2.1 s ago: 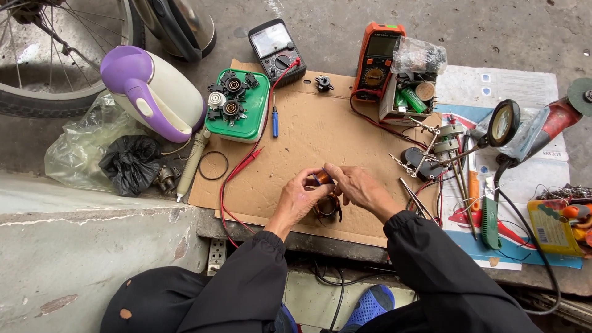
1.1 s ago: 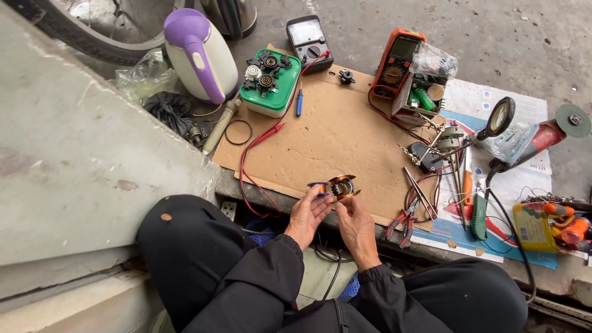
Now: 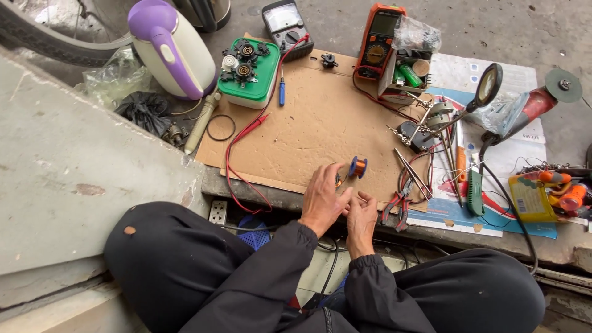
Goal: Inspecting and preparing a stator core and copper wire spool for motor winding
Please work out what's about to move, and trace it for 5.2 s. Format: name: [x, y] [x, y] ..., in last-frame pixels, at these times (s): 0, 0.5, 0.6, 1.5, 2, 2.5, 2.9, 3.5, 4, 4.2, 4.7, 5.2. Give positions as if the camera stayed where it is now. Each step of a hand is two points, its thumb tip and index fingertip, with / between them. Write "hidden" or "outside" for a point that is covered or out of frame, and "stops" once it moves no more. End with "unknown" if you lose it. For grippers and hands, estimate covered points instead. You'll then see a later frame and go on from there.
blue spool of copper wire: [357, 167] [360, 151] [359, 148] [289, 184] [286, 195] [290, 203] [293, 210] [284, 217] [291, 219] [292, 219] [298, 222] [314, 219]
left hand: [349, 191]/[343, 163] [357, 161]/[366, 138] [356, 158]/[362, 136] [283, 181]/[290, 181] [276, 197]/[283, 178] [275, 212]/[289, 190] [279, 221]/[294, 193] [284, 214]/[284, 204] [287, 221]/[290, 207] [290, 223]/[294, 207] [289, 218]/[295, 213] [306, 216]/[307, 205]
right hand: [350, 195]/[360, 193] [345, 199]/[357, 191] [345, 199]/[356, 190] [328, 202]/[325, 192] [298, 208]/[308, 197] [284, 225]/[303, 205] [286, 230]/[308, 205] [316, 229]/[323, 209] [306, 225]/[293, 221] [302, 225]/[289, 221] [294, 240]/[303, 215] [312, 226]/[322, 210]

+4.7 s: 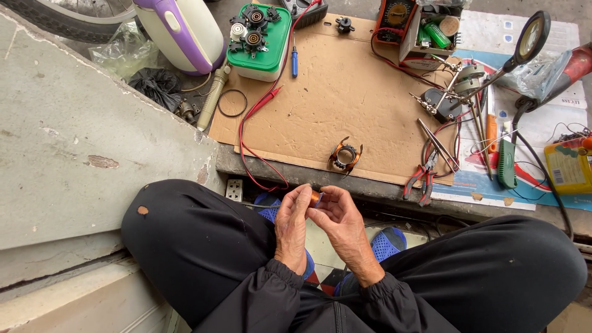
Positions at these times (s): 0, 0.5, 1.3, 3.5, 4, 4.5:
blue spool of copper wire: [314, 198] [331, 195] [333, 194] [390, 159] [391, 169] [394, 173]
stator core with copper windings: [345, 156] [345, 156] [345, 156] [345, 156] [345, 156] [371, 159]
left hand: [305, 194]/[311, 190] [323, 191]/[322, 182] [329, 188]/[328, 191] unknown
right hand: [311, 215]/[320, 191] [329, 202]/[338, 186] [335, 201]/[341, 182] [401, 153]/[394, 156] [403, 163]/[392, 162] [407, 165]/[398, 166]

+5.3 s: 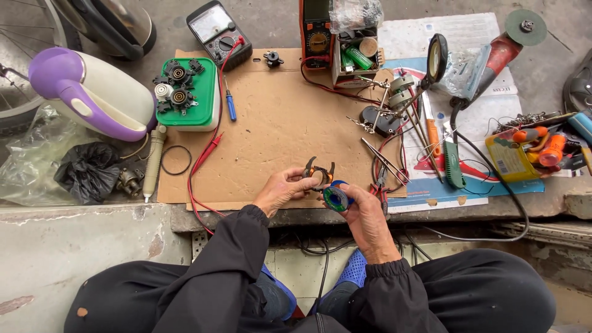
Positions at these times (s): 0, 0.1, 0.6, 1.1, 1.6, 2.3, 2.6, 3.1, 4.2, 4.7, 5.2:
blue spool of copper wire: [338, 196] [338, 196] [322, 213] [317, 212] [335, 195] [344, 131] [308, 133] [315, 126] [301, 114] [270, 117] [254, 102]
stator core with copper windings: [318, 176] [317, 179] [315, 172] [302, 144] [305, 141] [265, 133] [256, 136] [257, 139] [263, 146] stops
left hand: [317, 181]/[310, 173] [316, 185]/[309, 177] [306, 164]/[290, 169] [289, 139]/[291, 153] [311, 169]/[298, 135] [257, 136]/[261, 136] [238, 129]/[237, 140] [272, 156]/[259, 142] [238, 114]/[243, 124] [271, 134]/[266, 96] [263, 110]/[242, 90]
right hand: [341, 185]/[338, 187] [342, 184]/[340, 187] [323, 205]/[325, 214] [314, 205]/[321, 219] [334, 188]/[328, 193] [340, 123]/[338, 135] [304, 134]/[307, 143] [311, 124]/[316, 135] [305, 103]/[301, 118] [281, 106]/[273, 113] [289, 88]/[279, 88]

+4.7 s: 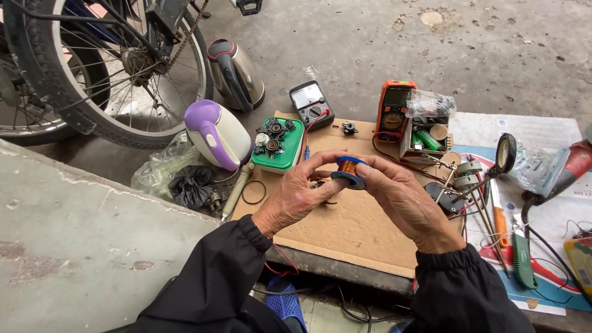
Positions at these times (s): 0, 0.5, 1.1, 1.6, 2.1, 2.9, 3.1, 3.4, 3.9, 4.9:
blue spool of copper wire: [350, 173] [338, 159] [341, 161] [342, 168] [337, 177] [347, 241] [367, 250] [385, 244] [389, 223] [380, 218]
left hand: [349, 187]/[349, 156] [346, 167]/[333, 150] [351, 174]/[338, 141] [348, 182]/[338, 153] [345, 189]/[336, 165] [342, 256]/[336, 232] [355, 261]/[354, 239] [373, 252]/[382, 235] [385, 233]/[385, 216] [380, 227]/[381, 209]
right hand: [361, 166]/[352, 170] [370, 154]/[358, 151] [359, 154]/[359, 146] [347, 162]/[357, 156] [345, 171]/[347, 171] [346, 250]/[353, 235] [367, 255]/[367, 245] [396, 246]/[386, 244] [394, 223]/[397, 226] [393, 219]/[395, 219]

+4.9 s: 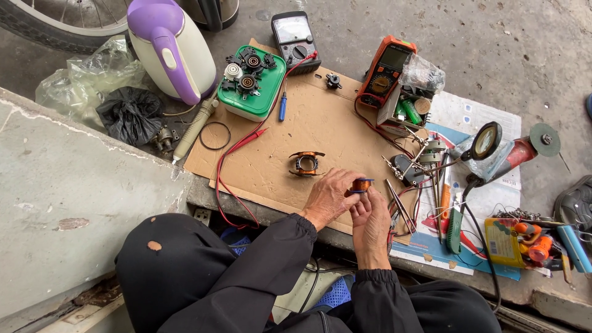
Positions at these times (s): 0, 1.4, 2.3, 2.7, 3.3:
blue spool of copper wire: [361, 186] [346, 172] [340, 172] [344, 183] [362, 190]
stator core with copper windings: [306, 164] [306, 164] [314, 165] [322, 182] [321, 195]
left hand: [360, 194]/[365, 177] [346, 178]/[347, 161] [319, 184]/[314, 154] [320, 196]/[326, 163] [323, 210]/[323, 175]
right hand: [373, 189]/[372, 189] [345, 174]/[353, 175] [353, 170]/[350, 175] [352, 180]/[357, 184] [377, 191]/[371, 191]

